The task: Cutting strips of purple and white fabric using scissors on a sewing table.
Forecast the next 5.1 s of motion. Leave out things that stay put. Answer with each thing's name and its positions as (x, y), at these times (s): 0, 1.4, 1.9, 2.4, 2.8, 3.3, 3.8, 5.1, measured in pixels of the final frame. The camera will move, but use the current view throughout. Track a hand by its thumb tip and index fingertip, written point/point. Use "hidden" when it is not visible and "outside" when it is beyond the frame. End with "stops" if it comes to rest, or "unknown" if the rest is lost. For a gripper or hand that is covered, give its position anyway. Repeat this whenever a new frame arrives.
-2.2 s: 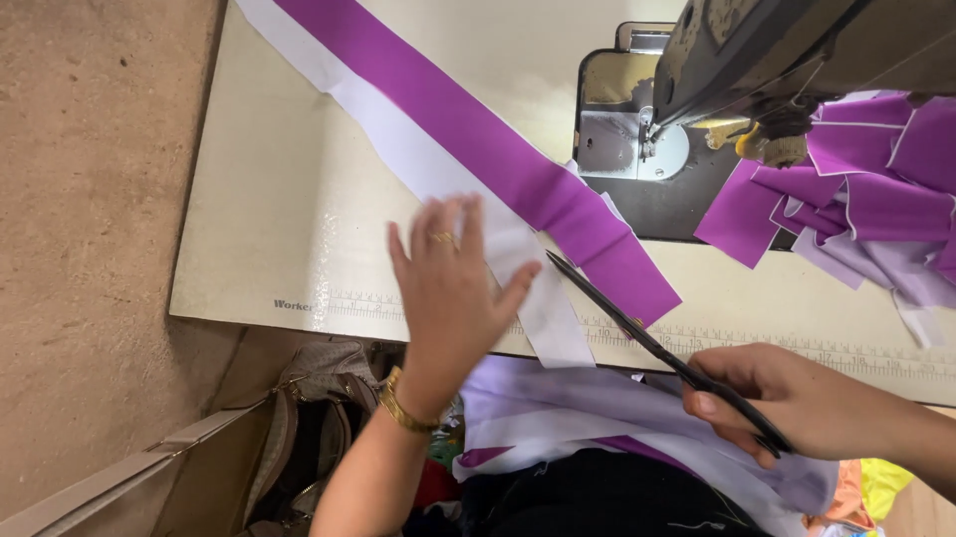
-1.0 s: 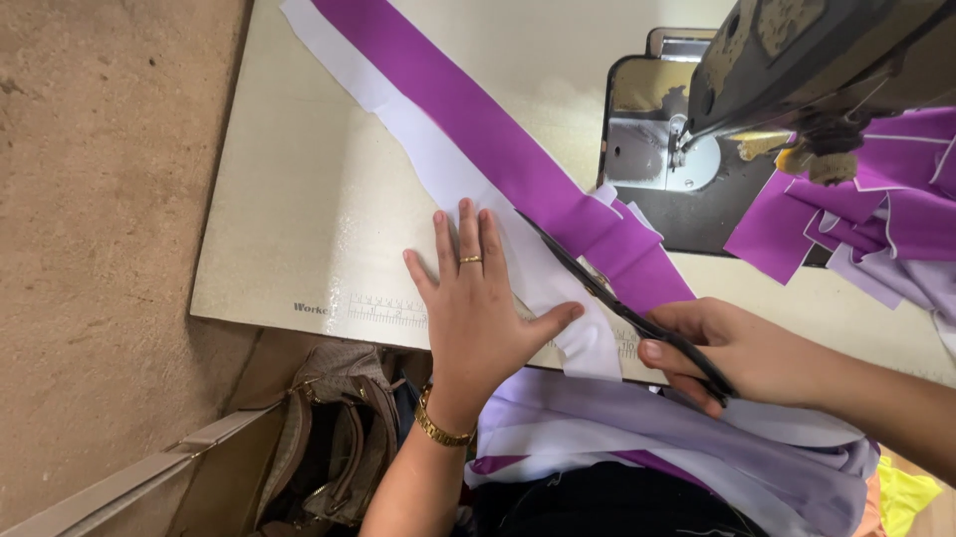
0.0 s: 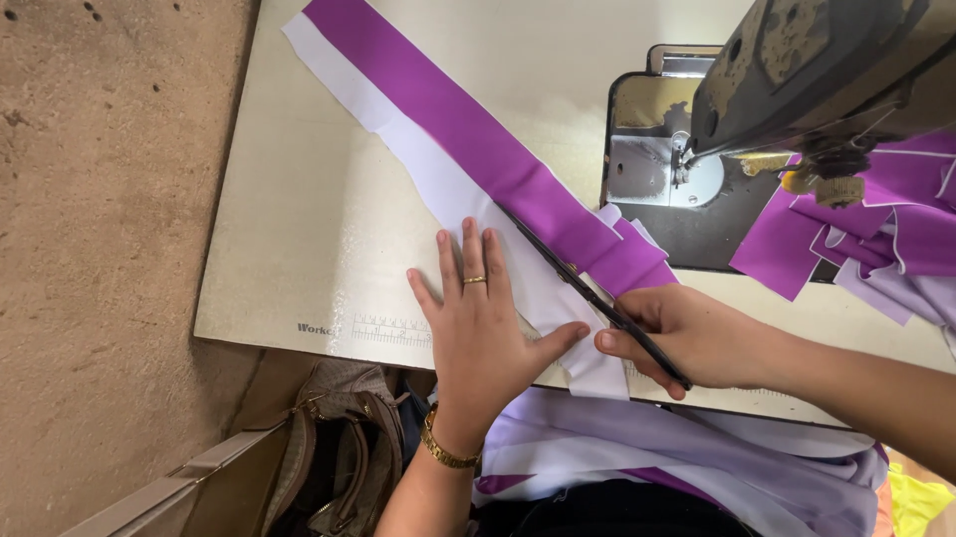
black tailor scissors: (589, 294) (634, 356) (611, 358) (604, 360) (585, 341) (573, 328) (562, 310) (500, 231)
long purple fabric strip: (500, 164) (532, 220) (533, 239) (515, 234) (503, 214) stops
long white fabric strip: (448, 188) (475, 242) (485, 254) (472, 251) (474, 250) (469, 244) (461, 239) (468, 234)
left hand: (588, 326)/(490, 229) (541, 300)/(434, 202) (567, 345)/(459, 238) (568, 346)/(454, 244) (568, 348)/(456, 242) (567, 349)/(455, 241) (563, 344)/(454, 240) (566, 346)/(463, 240)
right hand: (595, 338)/(641, 357) (663, 395)/(680, 422) (625, 400)/(659, 422) (616, 415)/(652, 430) (591, 383)/(625, 403) (577, 371)/(610, 392) (563, 355)/(603, 375) (488, 259)/(550, 295)

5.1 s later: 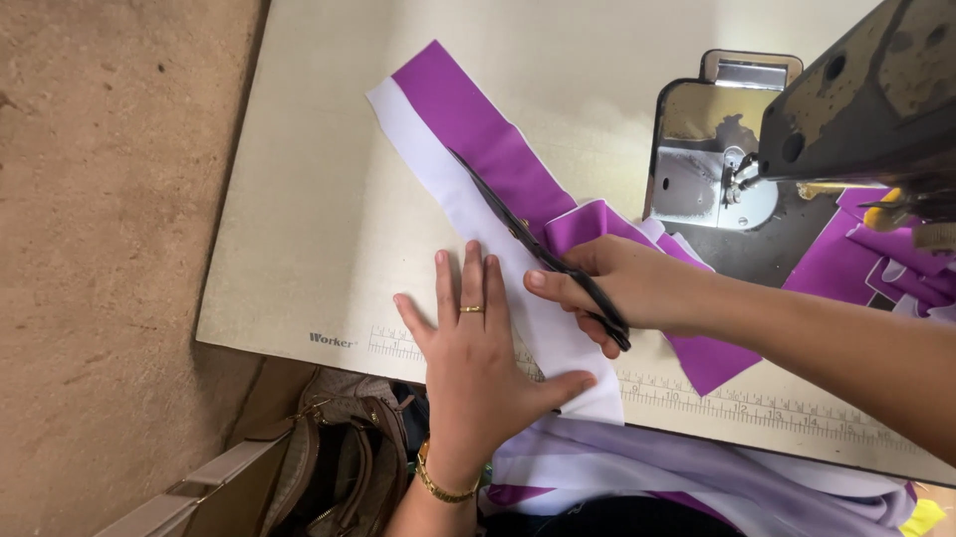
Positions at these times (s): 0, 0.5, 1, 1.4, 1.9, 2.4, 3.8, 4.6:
black tailor scissors: (538, 251) (517, 229) (503, 208) (495, 197) (485, 193) (549, 263) (595, 348) (579, 341)
long purple fabric strip: (550, 209) (550, 209) (550, 209) (550, 209) (550, 209) (610, 221) (636, 267) (636, 267)
long white fabric strip: (500, 251) (499, 258) (501, 262) (499, 261) (488, 256) (490, 263) (514, 322) (513, 325)
left hand: (598, 375)/(494, 256) (596, 381)/(490, 261) (593, 382)/(487, 263) (595, 384)/(486, 263) (500, 280)/(430, 208) (495, 234)/(440, 155) (539, 293)/(478, 204) (536, 291)/(478, 204)
right hand: (523, 280)/(590, 324) (501, 250)/(555, 291) (481, 231)/(547, 269) (473, 223)/(544, 252) (462, 223)/(531, 243) (530, 295)/(569, 326) (618, 394)/(604, 414) (588, 398)/(613, 424)

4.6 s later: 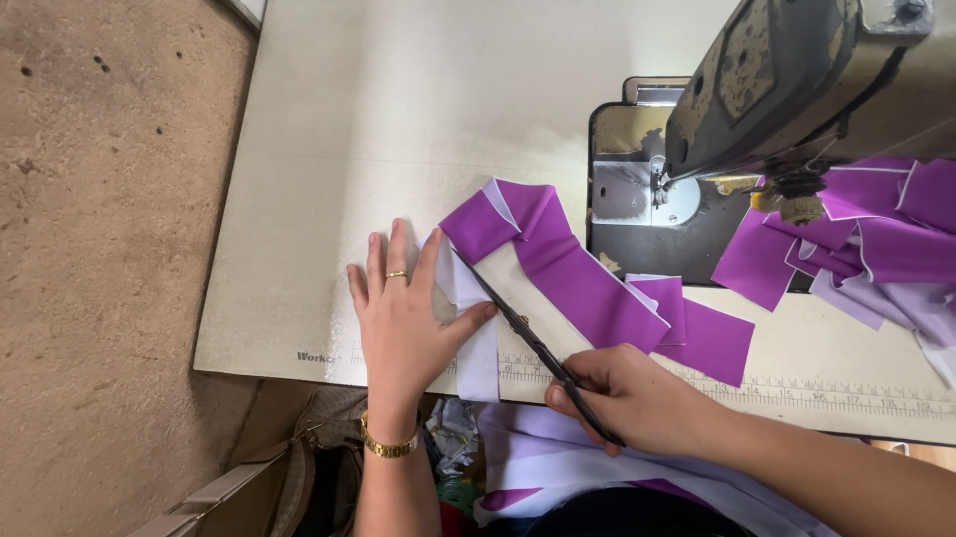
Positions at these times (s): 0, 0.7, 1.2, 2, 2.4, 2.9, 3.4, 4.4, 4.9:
black tailor scissors: (535, 345) (528, 337) (518, 328) (519, 264) (719, 295) (896, 189) (884, 202) (901, 202) (901, 202)
long purple fabric strip: (568, 277) (568, 277) (568, 277) (568, 277) (654, 239) (789, 228) (794, 236) stops
long white fabric strip: (475, 336) (474, 339) (472, 340) (470, 321) (433, 421) (350, 517) hidden hidden hidden
purple striped fabric panel with white border: (627, 468) (627, 468) (627, 468) (627, 468) (627, 468) (627, 468) (675, 478) (702, 463) (454, 292)
pile of purple fabric strips: (881, 239) (881, 239) (881, 239) (881, 239) (881, 239) outside outside outside outside
left hand: (495, 303)/(437, 231) (494, 301)/(437, 231) (494, 304)/(423, 231) (479, 299)/(429, 245) (357, 435)/(354, 433) (269, 467)/(247, 478) (519, 397)/(516, 419) (381, 466)/(381, 441) (401, 120)/(295, 25)
right hand: (547, 396)/(571, 418) (539, 379)/(574, 408) (525, 367)/(566, 395) (542, 336)/(568, 318) (760, 322)/(748, 292) (916, 240)/(942, 231) (858, 260)/(901, 259) (951, 489)/(899, 462) (575, 267)/(561, 197)

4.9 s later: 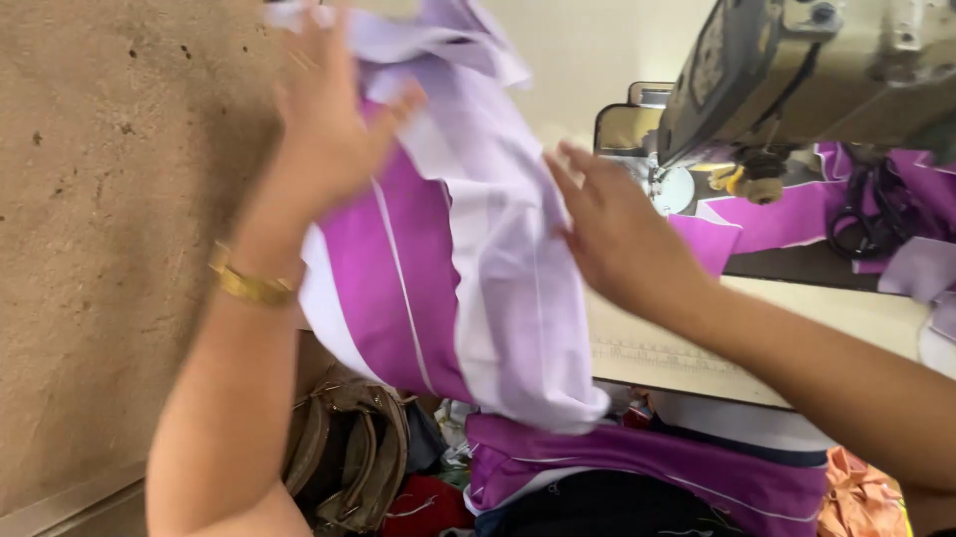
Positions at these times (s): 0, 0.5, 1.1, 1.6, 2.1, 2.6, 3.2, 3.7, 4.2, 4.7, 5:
purple striped fabric panel with white border: (456, 239) (431, 204) (468, 196) (447, 236) (491, 273) (508, 297) (532, 417) (420, 270) (422, 236) (452, 216) (415, 222)
left hand: (420, 87)/(342, 8) (426, 148)/(427, 121) (421, 11)/outside (504, 186)/(434, 125) (409, 208)/(405, 205) (451, 239)/(451, 239) (329, 381)/(309, 353) (413, 192)/(356, 129) (485, 155)/(475, 112) (528, 115)/(520, 99) (461, 111)/(439, 78)
right hand: (564, 230)/(552, 162) (453, 367)/(414, 318) (587, 305)/(574, 237) (525, 414)/(515, 389) (531, 320)/(531, 313) (507, 327)/(515, 264) (736, 440)/(736, 334) (528, 117)/(482, 75) (566, 336)/(549, 278) (646, 346)/(637, 285) (917, 292)/(943, 256)

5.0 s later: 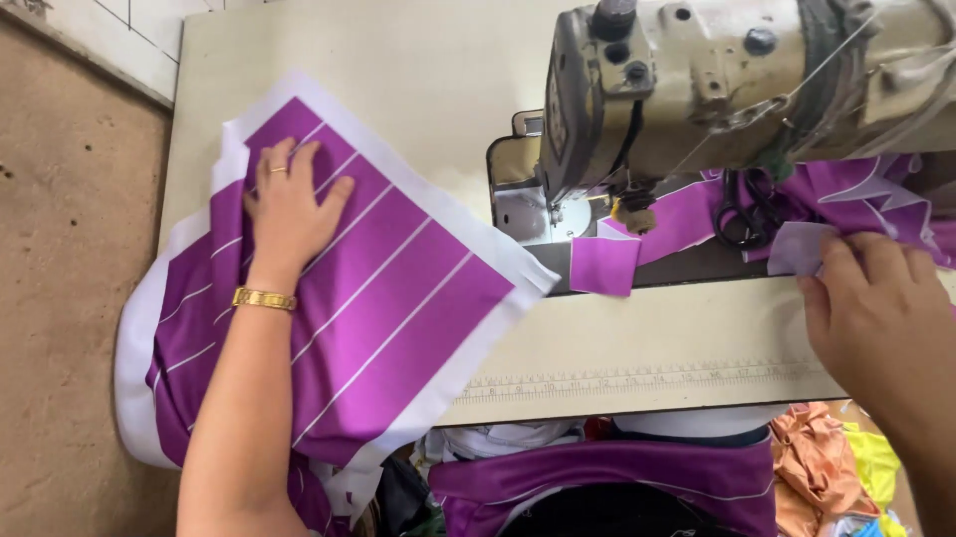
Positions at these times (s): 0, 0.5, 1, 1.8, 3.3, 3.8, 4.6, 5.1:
black tailor scissors: (744, 191) (744, 191) (738, 197) (748, 224) (590, 389) (567, 372) (540, 349) (519, 328)
purple striped fabric panel with white border: (329, 298) (307, 301) stops
left hand: (351, 180)/(322, 148) (430, 295)/(379, 238) (434, 339)/(372, 293) (431, 337)/(371, 291) (432, 353)/(373, 292) stops
right hand: (802, 280)/(814, 243) (744, 270)/(749, 223) (754, 240)/(769, 238) (749, 255)/(734, 251) (635, 439)/(637, 447) (605, 410)/(620, 429) (566, 387)/(582, 403) (542, 361)/(561, 375)

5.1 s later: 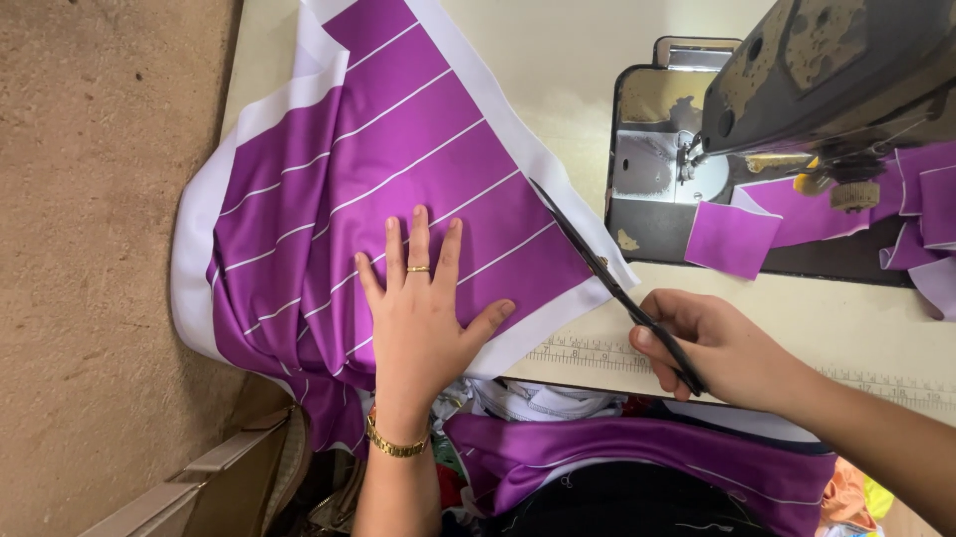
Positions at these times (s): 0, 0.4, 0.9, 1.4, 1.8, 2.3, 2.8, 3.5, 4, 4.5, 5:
black tailor scissors: (618, 292) (615, 293) (595, 258) (572, 224) (582, 240) (564, 214) (545, 185) (544, 190) (535, 179) (512, 154) (493, 123)
right hand: (632, 332)/(649, 351) (622, 338)/(640, 355) (604, 298)/(631, 319) (580, 259)/(604, 287) (590, 276)/(608, 301) (569, 242)/(598, 273) (542, 206)/(579, 237) (540, 215)/(571, 246) (527, 202)/(561, 233) (501, 170)/(546, 202) (479, 135)/(527, 170)

